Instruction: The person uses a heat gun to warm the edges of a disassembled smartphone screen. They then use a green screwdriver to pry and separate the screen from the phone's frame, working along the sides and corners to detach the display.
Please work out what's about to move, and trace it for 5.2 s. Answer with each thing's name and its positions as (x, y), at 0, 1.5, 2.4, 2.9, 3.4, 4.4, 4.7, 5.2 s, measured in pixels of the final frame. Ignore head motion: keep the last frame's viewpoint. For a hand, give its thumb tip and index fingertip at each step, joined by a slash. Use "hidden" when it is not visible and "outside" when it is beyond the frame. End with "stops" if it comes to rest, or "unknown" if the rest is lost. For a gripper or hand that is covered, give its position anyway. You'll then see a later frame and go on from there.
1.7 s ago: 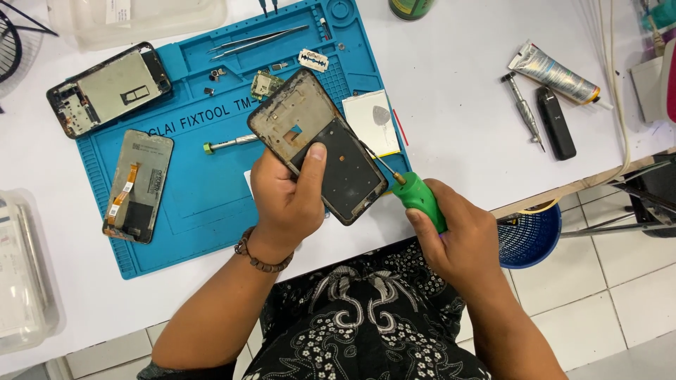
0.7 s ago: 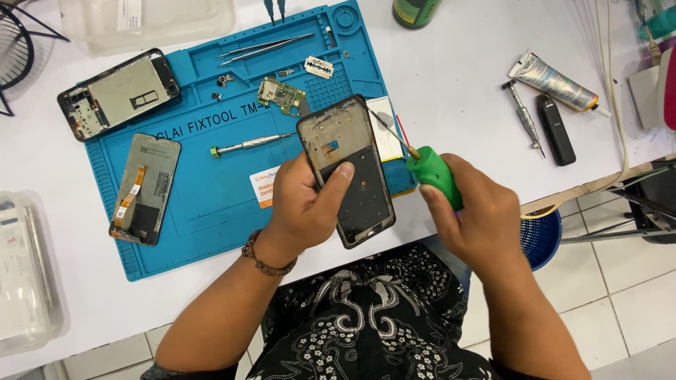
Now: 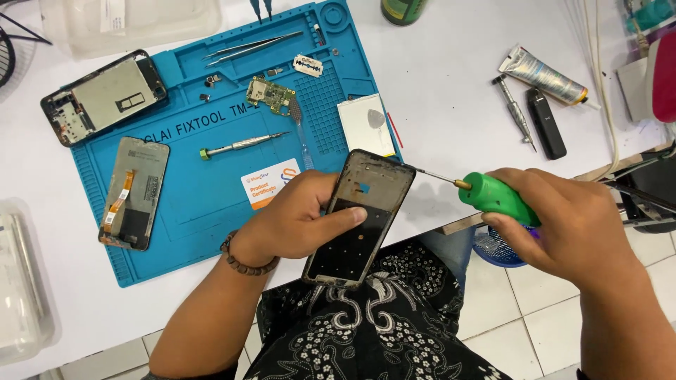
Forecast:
phone midframe with black and grey plate: (359, 217) (364, 248) (298, 134) (296, 142) (293, 143) (296, 142) (309, 148) (315, 152)
green rotary tool with metal tip: (501, 201) (432, 189) (434, 188) (458, 207) (454, 205) (449, 204) (443, 201) (432, 193)
left hand: (363, 211)/(374, 211) (375, 237)/(359, 247) (323, 149)/(320, 130) (314, 151)/(315, 138) (309, 149)/(307, 133) (315, 149)/(314, 159) (326, 155)/(328, 148) (327, 159)/(326, 145)
right hand: (489, 212)/(500, 177) (411, 211)/(413, 170) (416, 201)/(421, 168) (446, 217)/(452, 187) (440, 214)/(450, 186) (436, 211)/(446, 187) (432, 208)/(442, 183) (421, 198)/(432, 171)

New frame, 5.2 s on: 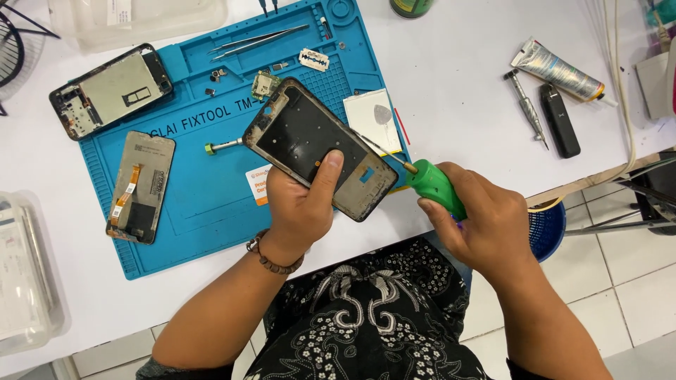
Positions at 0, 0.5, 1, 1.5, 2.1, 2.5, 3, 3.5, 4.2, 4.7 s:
phone midframe with black and grey plate: (320, 149) (326, 158) (340, 164) (350, 175) (362, 183) (361, 184) (362, 183) (361, 183) (363, 186) (374, 200)
green rotary tool with metal tip: (439, 191) (446, 206) (435, 192) (444, 179) (448, 200) (436, 196) (437, 195) (441, 193) (452, 195) (475, 197)
left hand: (333, 156)/(332, 142) (342, 168)/(343, 159) (354, 172)/(356, 179) (364, 182)/(353, 209) (379, 190)/(352, 217) (377, 189)/(356, 216) (378, 191)/(358, 214) (376, 190)/(357, 214) (378, 192)/(357, 212) (385, 204)/(369, 217)
right hand: (428, 196)/(439, 169) (436, 217)/(440, 186) (422, 201)/(432, 174) (430, 188)/(441, 164) (437, 213)/(444, 177) (423, 208)/(431, 177) (423, 206)/(433, 175) (425, 205)/(433, 175) (437, 208)/(446, 172) (459, 207)/(474, 175)

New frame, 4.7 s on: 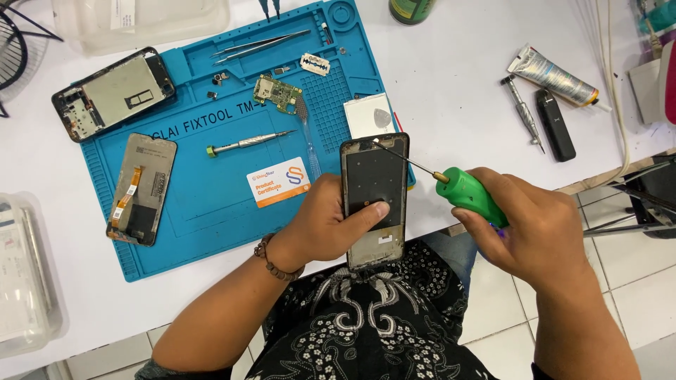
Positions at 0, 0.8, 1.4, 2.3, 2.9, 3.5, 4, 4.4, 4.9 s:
phone midframe with black and grey plate: (375, 201) (374, 212) (369, 215) (371, 228) (357, 249) (357, 163) (355, 139) (359, 140) (368, 137)
green rotary tool with metal tip: (474, 198) (508, 201) (525, 204) (512, 201) (521, 201) (504, 154) (466, 115) (474, 121) (474, 121)
silver and yellow glue tube: (553, 77) (553, 77) (553, 77) (553, 77) (553, 77) (553, 77) (553, 77) (562, 79) (580, 38)
left hand: (386, 205)/(371, 218) (384, 218)/(361, 226) (378, 223)/(379, 221) (379, 238)/(351, 240) (369, 262)/(342, 258) (368, 182)/(377, 158) (365, 165)/(354, 133) (369, 163)/(357, 132) (369, 159)/(313, 95)
right hand: (458, 209)/(473, 177) (489, 212)/(507, 176) (505, 216)/(524, 180) (488, 218)/(512, 174) (497, 218)/(513, 172) (491, 164)/(518, 128) (455, 120)/(483, 98) (540, 94)/(563, 73) (568, 68)/(587, 34)

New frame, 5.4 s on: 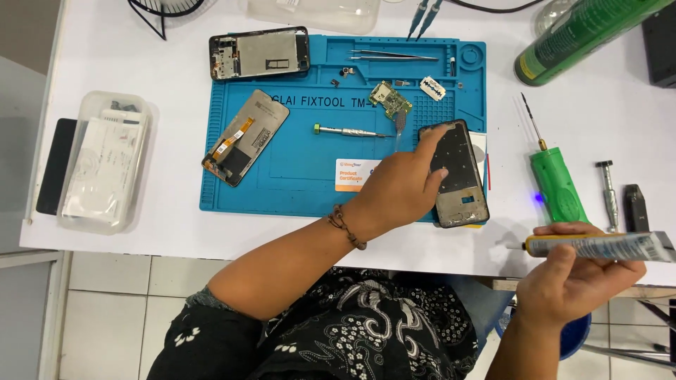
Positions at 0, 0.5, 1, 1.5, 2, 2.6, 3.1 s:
green rotary tool with metal tip: (558, 188) (558, 188) (558, 188) (576, 183) (485, 260) (486, 263) (480, 260)
silver and yellow glue tube: (597, 247) (567, 272) (513, 202) (514, 210) stops
phone display panel with orange flex cable: (246, 137) (246, 137) (252, 135) (246, 136) (391, 144) stops
left hand: (445, 174)/(442, 132) (482, 279)/(495, 236) (254, 157)/(218, 120) (254, 148)/(236, 140) (382, 160)/(382, 143) (398, 178)/(383, 151) (399, 178)/(383, 151)
right hand: (571, 240)/(606, 243) (537, 264)/(550, 255) (503, 215)/(535, 205) (565, 187)/(597, 165) (475, 272)/(484, 232) (474, 272)/(489, 239) (470, 269)/(484, 237)

